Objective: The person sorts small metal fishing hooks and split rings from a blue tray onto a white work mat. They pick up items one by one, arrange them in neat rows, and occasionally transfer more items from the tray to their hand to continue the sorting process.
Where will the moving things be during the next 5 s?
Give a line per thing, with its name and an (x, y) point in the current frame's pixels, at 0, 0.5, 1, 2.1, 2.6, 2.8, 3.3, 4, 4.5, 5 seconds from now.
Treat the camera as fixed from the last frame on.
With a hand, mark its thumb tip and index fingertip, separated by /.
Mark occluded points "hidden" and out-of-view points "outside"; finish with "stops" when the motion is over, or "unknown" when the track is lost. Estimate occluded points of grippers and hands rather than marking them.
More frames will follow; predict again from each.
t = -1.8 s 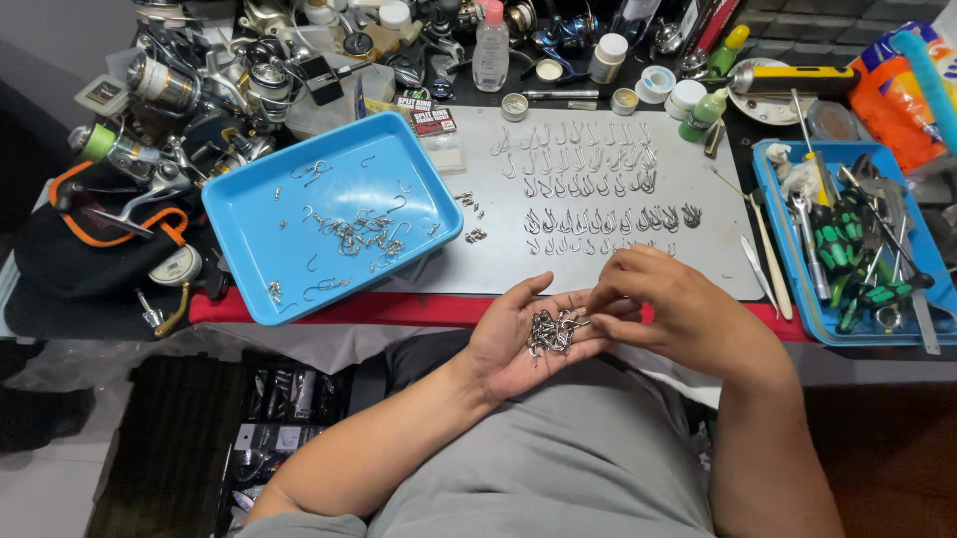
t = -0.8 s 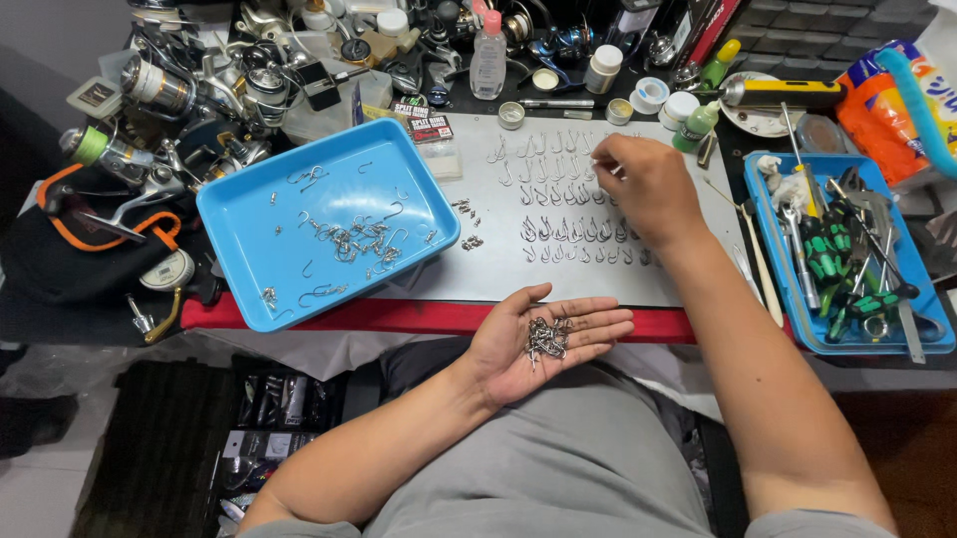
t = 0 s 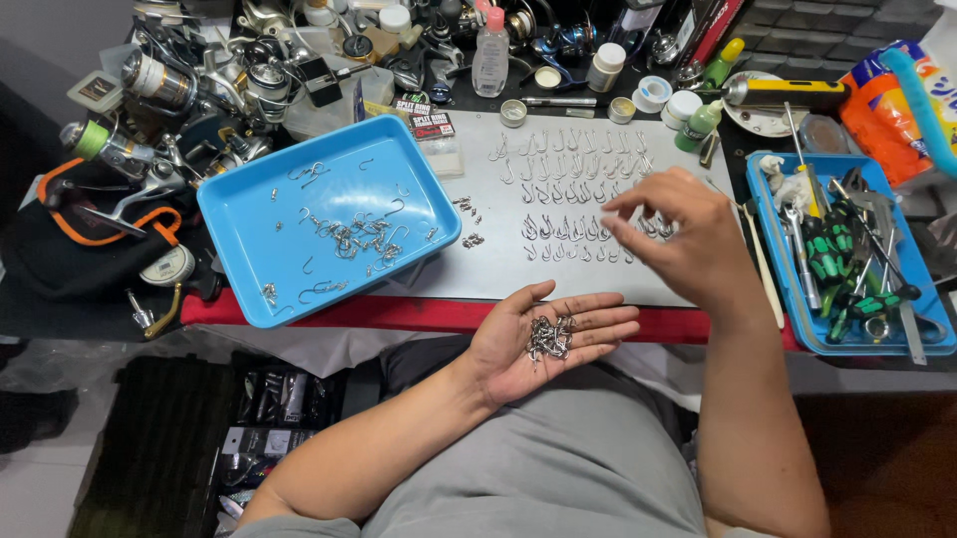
small metal fishing hook: hidden hidden (569, 327) (570, 296) (663, 243) (670, 255) (670, 248) (673, 233) hidden hidden
small metal fishing hook: hidden hidden hidden hidden hidden hidden hidden hidden (574, 309) (632, 277)
left hand: (550, 284)/(618, 298) (551, 287)/(606, 309) (554, 284)/(611, 304) (561, 292)/(597, 306) (567, 292)/(623, 306) (565, 290)/(622, 305) (558, 286)/(621, 300) (559, 284)/(619, 296) (554, 290)/(605, 301) (550, 290)/(609, 302)
right hand: (603, 219)/(605, 211) (577, 314)/(583, 308) (576, 322)/(589, 321) (572, 294)/(585, 295) (674, 247)/(689, 258) (681, 249)/(694, 253) (674, 249)/(679, 240) (686, 241)/(686, 240) (585, 318)/(586, 308) (634, 279)/(635, 277)

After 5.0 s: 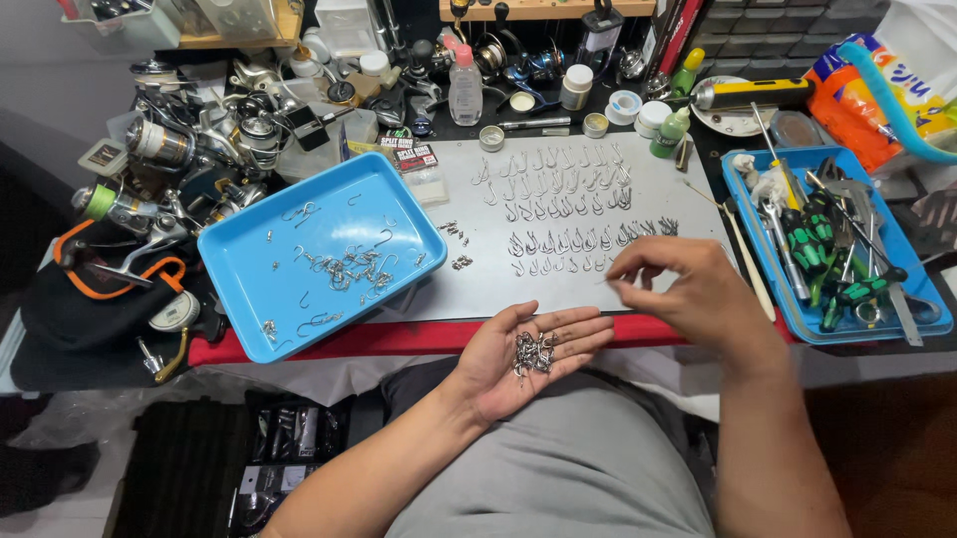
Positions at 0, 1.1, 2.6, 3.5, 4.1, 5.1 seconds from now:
small metal fishing hook: (609, 284) (615, 254) (646, 237) hidden hidden hidden
right hand: (611, 286)/(611, 284) (614, 267)/(620, 250) (649, 241)/(657, 239) (599, 261)/(602, 258) (554, 349)/(560, 339) (551, 353)/(563, 339)

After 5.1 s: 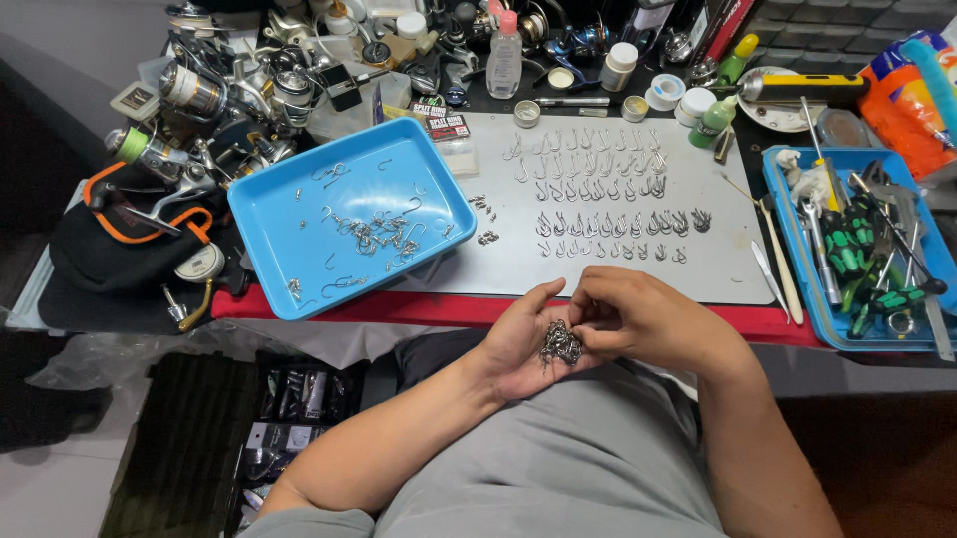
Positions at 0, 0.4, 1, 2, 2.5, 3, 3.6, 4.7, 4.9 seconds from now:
small metal fishing hook: hidden (573, 326) (547, 266) hidden hidden hidden hidden hidden hidden
small metal fishing hook: hidden hidden hidden hidden (592, 336) (631, 313) (660, 243) (638, 219) hidden
left hand: (562, 278)/(609, 310) (565, 276)/(613, 313) (548, 271)/(608, 297) (544, 269)/(617, 301) (559, 276)/(631, 328) (571, 279)/(639, 328) (577, 286)/(639, 330) (567, 283)/(635, 322) (566, 282)/(635, 319)
right hand: (577, 337)/(590, 325) (569, 337)/(589, 327) (553, 272)/(556, 266) (597, 318)/(588, 312) (599, 335)/(602, 336) (652, 301)/(640, 303) (668, 245)/(660, 245) (647, 212)/(636, 208) (642, 227)/(632, 221)

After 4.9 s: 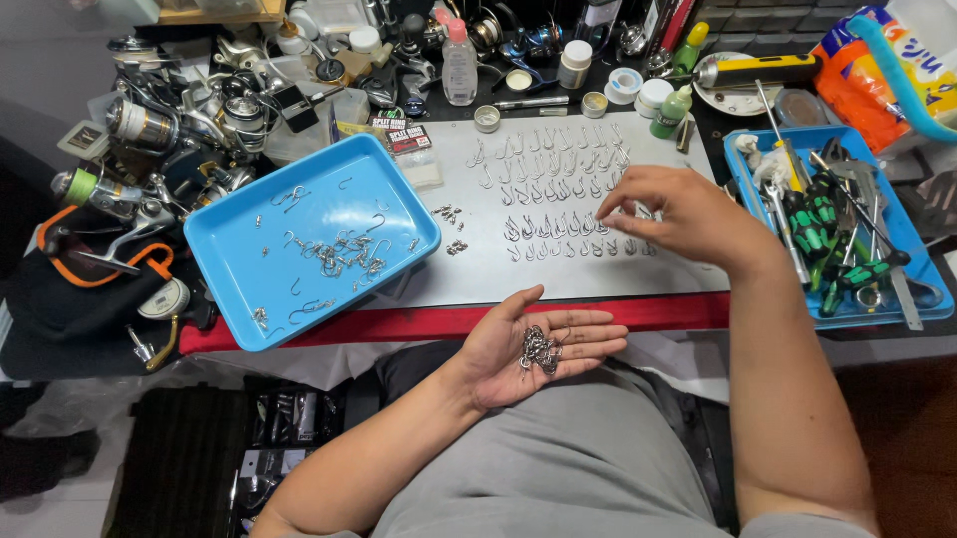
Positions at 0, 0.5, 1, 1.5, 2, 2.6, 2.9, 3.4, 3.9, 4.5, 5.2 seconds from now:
small metal fishing hook: hidden (553, 342) (624, 225) (587, 250) hidden hidden hidden hidden hidden hidden hidden
small metal fishing hook: hidden hidden hidden hidden hidden hidden (553, 339) (573, 329) (689, 206) (663, 206) (620, 212)
left hand: (538, 286)/(610, 318) (537, 290)/(596, 325) (537, 289)/(607, 322) (533, 286)/(605, 317) (529, 284)/(604, 310) (532, 281)/(591, 313) (531, 282)/(592, 315) (531, 285)/(594, 317) (541, 285)/(607, 319) (531, 282)/(604, 312) (530, 282)/(604, 312)
right hand: (608, 225)/(598, 221) (569, 349)/(571, 345) (625, 229)/(628, 216) (584, 252)/(588, 242) (594, 249)/(588, 241) (558, 354)/(562, 340) (561, 347)/(572, 335) (592, 336)/(590, 334) (696, 210)/(695, 205) (670, 211)/(670, 201) (631, 219)/(630, 210)

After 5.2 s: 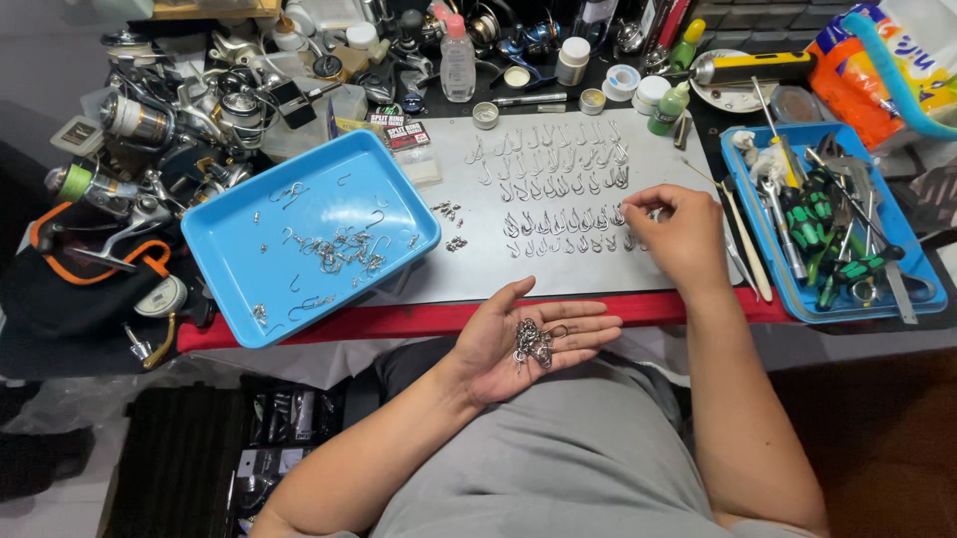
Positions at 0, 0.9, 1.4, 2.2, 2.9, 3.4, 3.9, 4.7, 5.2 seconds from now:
small metal fishing hook: (561, 330) (602, 244) (575, 229) hidden hidden hidden hidden hidden hidden
small metal fishing hook: hidden hidden hidden hidden (541, 330) (570, 277) (582, 225) hidden hidden
left hand: (530, 279)/(603, 309) (529, 280)/(602, 310) (529, 280)/(604, 311) (529, 276)/(585, 308) (532, 272)/(588, 310) (527, 279)/(601, 311) (528, 280)/(603, 312) (526, 281)/(600, 310) (529, 275)/(572, 314)
right hand: (630, 216)/(629, 208) (603, 246)/(602, 241) (576, 224)/(580, 220) (555, 339)/(554, 329) (547, 330)/(557, 327) (576, 279)/(568, 267) (583, 226)/(583, 216) (569, 265)/(561, 261) (541, 339)/(554, 332)

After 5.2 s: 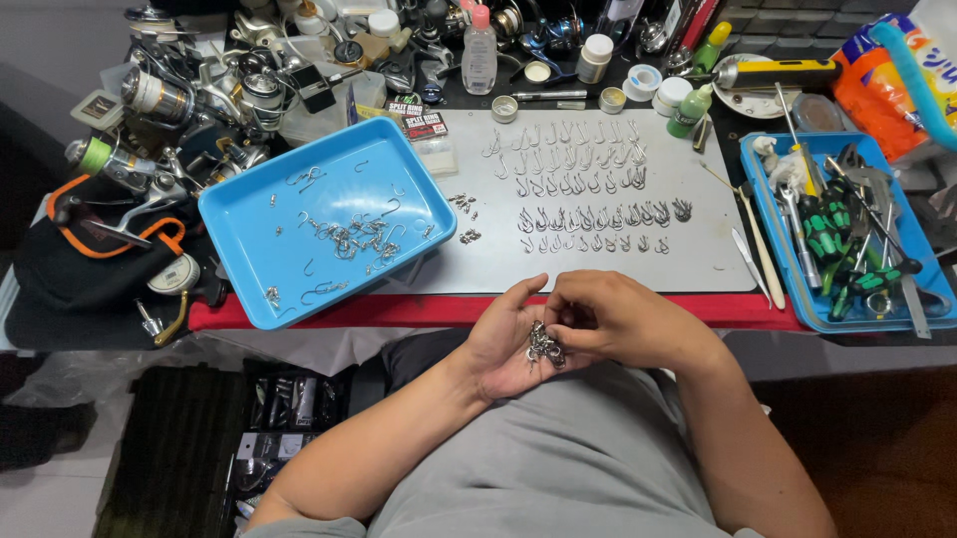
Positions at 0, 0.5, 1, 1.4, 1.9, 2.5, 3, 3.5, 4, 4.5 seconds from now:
small metal fishing hook: hidden hidden (562, 327) (580, 302) (560, 221) (544, 219) hidden hidden hidden hidden
small metal fishing hook: hidden hidden hidden hidden hidden hidden hidden (538, 324) (539, 215) (519, 221)
left hand: (543, 270)/(585, 310) (545, 273)/(591, 309) (546, 270)/(599, 309) (544, 275)/(608, 309) (543, 275)/(614, 308) (540, 275)/(611, 307) (546, 272)/(571, 304) (544, 267)/(596, 302) (537, 272)/(611, 307) (530, 271)/(604, 300)
right hand: (554, 334)/(567, 327) (559, 338)/(573, 325) (565, 335)/(567, 331) (590, 301)/(581, 299) (559, 222)/(561, 211) (547, 221)/(552, 216) (537, 334)/(543, 323) (547, 324)/(547, 316) (548, 222)/(543, 204) (533, 224)/(532, 220)

